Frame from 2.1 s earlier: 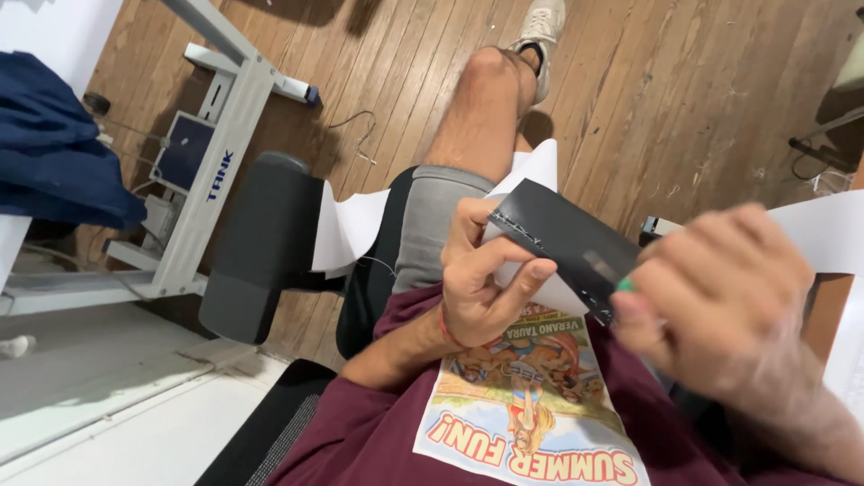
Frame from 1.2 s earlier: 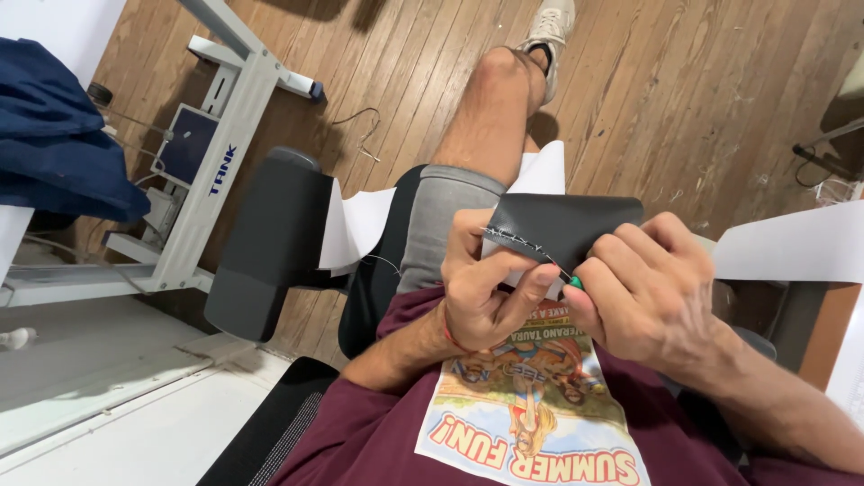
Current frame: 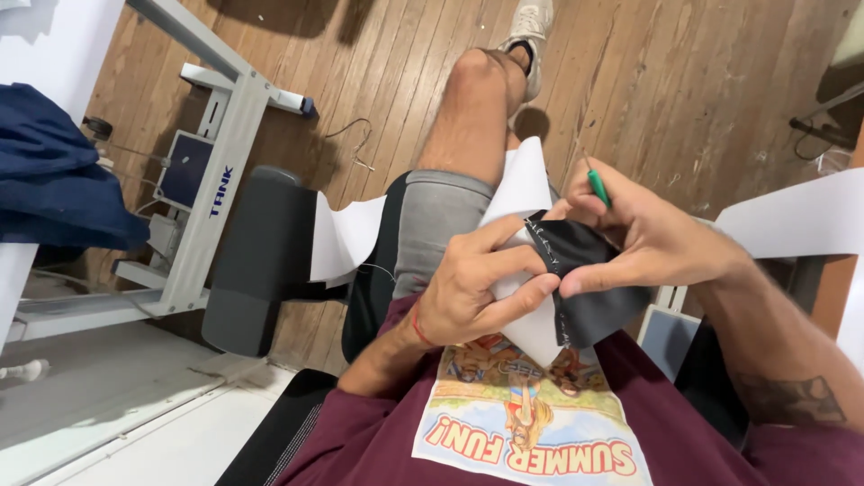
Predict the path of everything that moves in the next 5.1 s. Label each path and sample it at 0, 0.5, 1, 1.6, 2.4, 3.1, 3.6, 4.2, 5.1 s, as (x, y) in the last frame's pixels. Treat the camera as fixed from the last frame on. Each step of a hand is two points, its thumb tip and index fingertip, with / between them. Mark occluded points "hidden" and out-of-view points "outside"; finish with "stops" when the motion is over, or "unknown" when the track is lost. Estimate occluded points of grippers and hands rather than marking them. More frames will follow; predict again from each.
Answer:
black and white stitched fabric strip: (560, 277) (559, 281) (551, 283) (540, 256) (535, 251) (545, 265) (554, 268) (563, 278) (567, 308)
green-handled seam ripper: (598, 186) (594, 164) (562, 180) (581, 298) (566, 288) (630, 201) (642, 186) (651, 223) (635, 198)
left hand: (551, 282)/(541, 281) (543, 270)/(532, 276) (537, 281)/(536, 281) (534, 274)/(527, 272) (531, 275)/(521, 272) (542, 292)/(534, 288) (536, 280)/(529, 278) (533, 302)/(541, 290) (541, 320)/(541, 328)
right hand: (569, 287)/(604, 220) (568, 260)/(599, 200) (540, 249)/(563, 212) (568, 299)/(627, 303) (548, 298)/(607, 296) (605, 245)/(615, 234) (567, 283)/(632, 221) (578, 294)/(636, 252) (573, 308)/(627, 244)

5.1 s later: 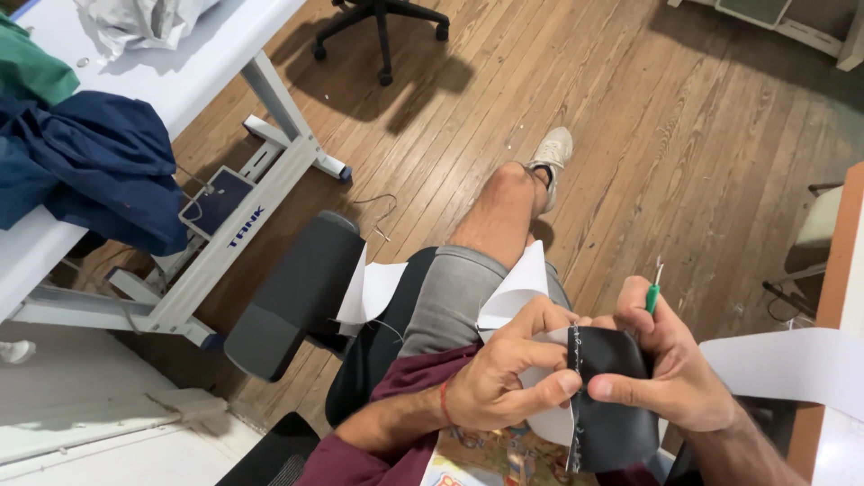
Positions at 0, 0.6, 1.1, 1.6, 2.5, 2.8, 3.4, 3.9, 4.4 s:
black and white stitched fabric strip: (589, 378) (598, 367) (604, 382) (578, 372) (549, 282) stops
green-handled seam ripper: (652, 297) (686, 320) (673, 339) (653, 337) (588, 325) (587, 328) (586, 325) (585, 327) (576, 316)
left hand: (571, 378)/(564, 393) (582, 398)/(585, 394) (589, 414)/(605, 411) (562, 400)/(544, 397) (542, 286)/(546, 278) (555, 304)/(548, 298) stops
right hand: (591, 382)/(642, 335) (608, 387)/(668, 347) (609, 416)/(657, 372) (585, 406)/(602, 347) (586, 327)/(622, 352) (582, 328)/(625, 358) (580, 324)/(625, 356) (580, 326)/(622, 357) (574, 323)/(608, 346)

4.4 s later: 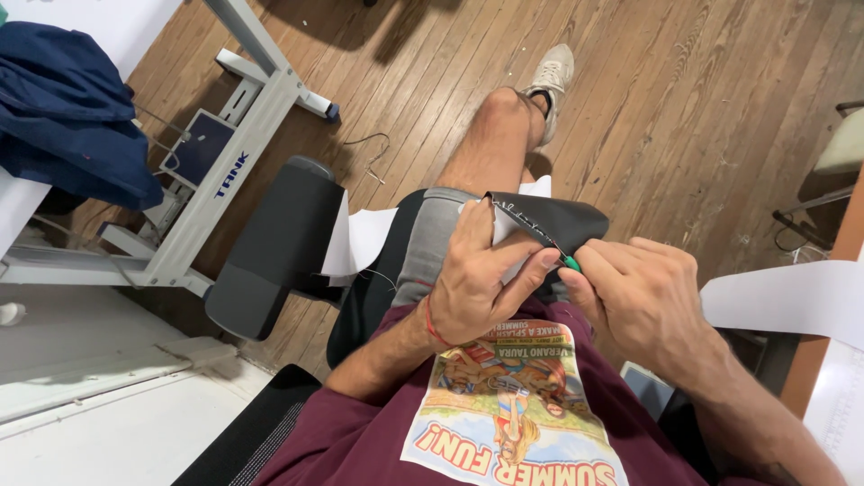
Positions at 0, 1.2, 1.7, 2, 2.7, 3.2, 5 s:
black and white stitched fabric strip: (543, 228) (567, 318) (571, 308) (564, 265) (532, 240) (527, 256) (543, 257)
green-handled seam ripper: (571, 263) (626, 243) (643, 245) (671, 201) (557, 271) (589, 256) hidden
left hand: (550, 257)/(546, 248) (555, 336)/(534, 347) (560, 336)/(547, 341) (566, 296)/(556, 299) (535, 262)/(522, 268) (525, 265)/(513, 270) (540, 270)/(524, 276)
right hand: (569, 271)/(605, 293) (574, 332)/(623, 279) (582, 322)/(636, 279) (611, 250)/(648, 222) (559, 276)/(583, 289) (582, 257)/(625, 288) unknown

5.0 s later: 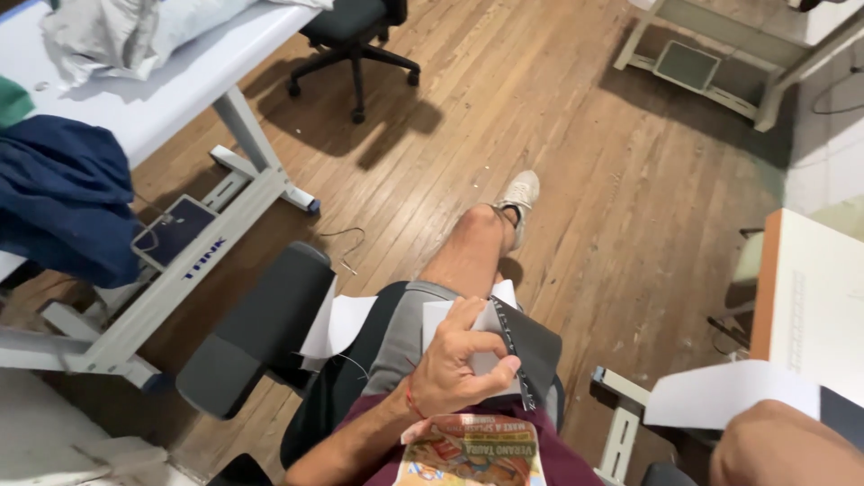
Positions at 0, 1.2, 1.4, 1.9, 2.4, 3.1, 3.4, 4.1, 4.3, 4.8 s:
black and white stitched fabric strip: (518, 346) (514, 344) (512, 343) (514, 344) (512, 325) (530, 321) stops
green-handled seam ripper: hidden hidden hidden hidden (722, 419) (564, 367) (565, 367) (562, 370) stops
left hand: (516, 357)/(502, 364) (514, 356)/(497, 364) (511, 357)/(494, 363) (512, 355)/(496, 363) (515, 333)/(500, 341) (533, 338)/(527, 343) (541, 337)/(529, 342) (541, 340)/(525, 346) (540, 344)/(527, 351) (539, 350)/(528, 356)

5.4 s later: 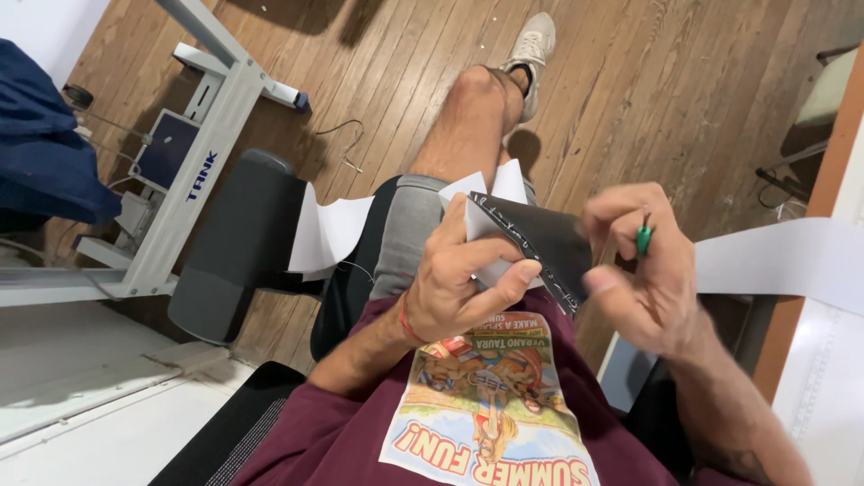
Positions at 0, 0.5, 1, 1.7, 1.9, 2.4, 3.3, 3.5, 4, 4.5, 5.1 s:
black and white stitched fabric strip: (532, 246) (543, 239) (547, 246) (528, 249) (531, 249) (530, 245) (528, 242) (524, 242) (518, 249) (519, 217) (520, 225)
green-handled seam ripper: (643, 239) (673, 317) (653, 350) (639, 289) (590, 307) (578, 298) (595, 269) (670, 263) (630, 268) (546, 193) (541, 213)
left hand: (535, 267)/(522, 271) (533, 255)/(520, 271) (554, 277)/(540, 282) (540, 277)/(524, 271) (548, 282)/(529, 272) (550, 280)/(534, 270) (547, 283)/(539, 275) (538, 277)/(527, 267) (529, 289)/(516, 277) (531, 193)/(525, 192) (534, 199)/(528, 201)
right hand: (592, 266)/(626, 261) (577, 288)/(639, 313) (654, 285)/(586, 268) (653, 306)/(635, 297) (591, 314)/(641, 331) (570, 298)/(628, 324) (597, 286)/(587, 291) (634, 287)/(644, 280) (563, 283)/(637, 273) (526, 251)/(552, 212) (531, 219)/(538, 217)

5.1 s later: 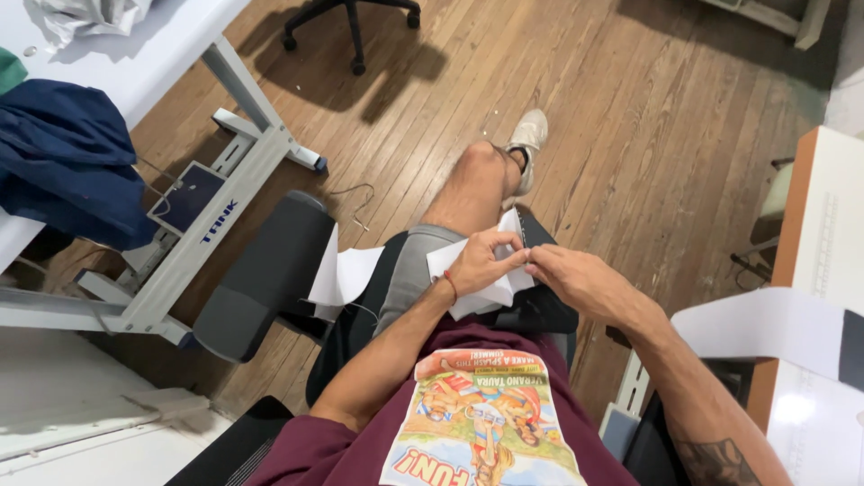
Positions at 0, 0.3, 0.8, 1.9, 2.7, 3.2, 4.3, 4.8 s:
green-handled seam ripper: (537, 265) (535, 274) (658, 198) (545, 246) (540, 250) stops
left hand: (531, 254)/(525, 255) (535, 258)/(529, 258) (492, 216)/(500, 224) (530, 253)/(526, 253) (523, 259)/(525, 261) (520, 257)/(524, 258) (527, 273)/(524, 263) (522, 256)/(522, 253)
right hand: (529, 269)/(534, 268) (533, 279)/(532, 273) (674, 191)/(645, 217) (534, 283)/(546, 265) (534, 279)/(549, 267) stops

